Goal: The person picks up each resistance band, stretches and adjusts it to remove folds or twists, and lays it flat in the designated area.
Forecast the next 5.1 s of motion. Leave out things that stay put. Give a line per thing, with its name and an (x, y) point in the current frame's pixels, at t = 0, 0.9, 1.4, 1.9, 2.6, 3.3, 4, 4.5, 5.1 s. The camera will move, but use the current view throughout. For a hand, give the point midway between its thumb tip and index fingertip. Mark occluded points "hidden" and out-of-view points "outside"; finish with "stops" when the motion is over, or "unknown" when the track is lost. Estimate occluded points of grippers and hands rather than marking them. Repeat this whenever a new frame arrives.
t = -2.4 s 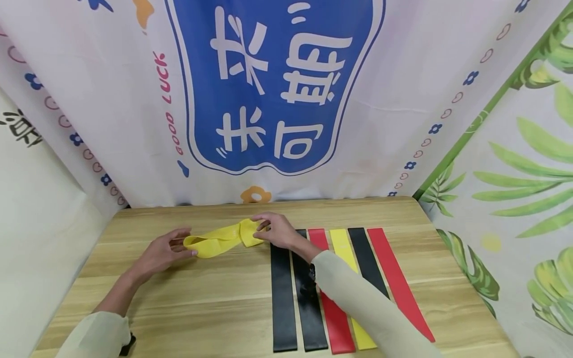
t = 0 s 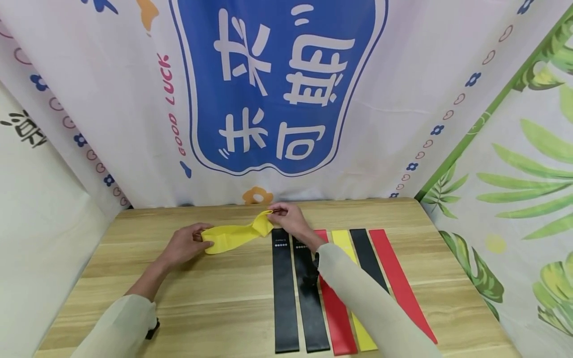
yellow resistance band: (236, 236) (238, 231) (239, 230) (242, 229) (242, 228) (244, 227) stops
left hand: (206, 235) (203, 230) (213, 232) (219, 234) (217, 234) (203, 235) (200, 236) (196, 233) (197, 232)
right hand: (259, 213) (265, 215) (265, 215) (266, 215) (267, 214) (272, 213) (275, 212) (277, 211) (283, 211)

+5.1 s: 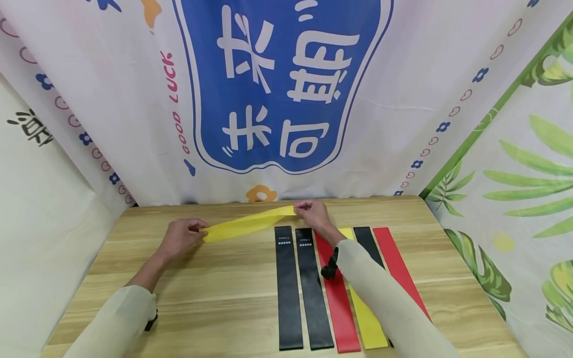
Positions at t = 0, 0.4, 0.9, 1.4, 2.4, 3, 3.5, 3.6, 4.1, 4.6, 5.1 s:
yellow resistance band: (250, 224) (249, 224) (250, 224) (252, 226) (252, 222) (254, 227) (252, 229) (252, 229) (253, 228) (249, 234) (246, 238)
left hand: (201, 230) (202, 232) (201, 233) (203, 235) (201, 226) (204, 232) (204, 239) (204, 241) (204, 241) (201, 248) (200, 257)
right hand: (286, 209) (286, 209) (286, 210) (287, 210) (289, 209) (289, 208) (288, 206) (288, 206) (285, 203) (283, 202) (278, 201)

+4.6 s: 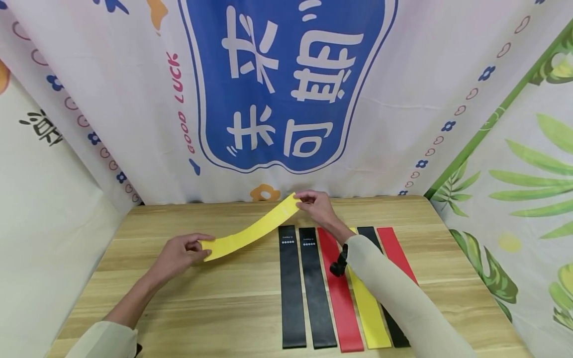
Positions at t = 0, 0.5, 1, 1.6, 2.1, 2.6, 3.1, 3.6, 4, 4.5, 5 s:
yellow resistance band: (252, 233) (250, 237) (249, 241) (252, 252) (255, 259) (257, 265) (259, 271) (260, 274) (262, 278) (263, 282) (263, 283)
left hand: (206, 246) (205, 255) (211, 268) (224, 294) (232, 304) (240, 315) (244, 318) (245, 321) (250, 327) (252, 333) (254, 336)
right hand: (287, 201) (281, 200) (275, 200) (267, 202) (262, 209) (259, 216) (258, 221) (259, 224) (260, 227) stops

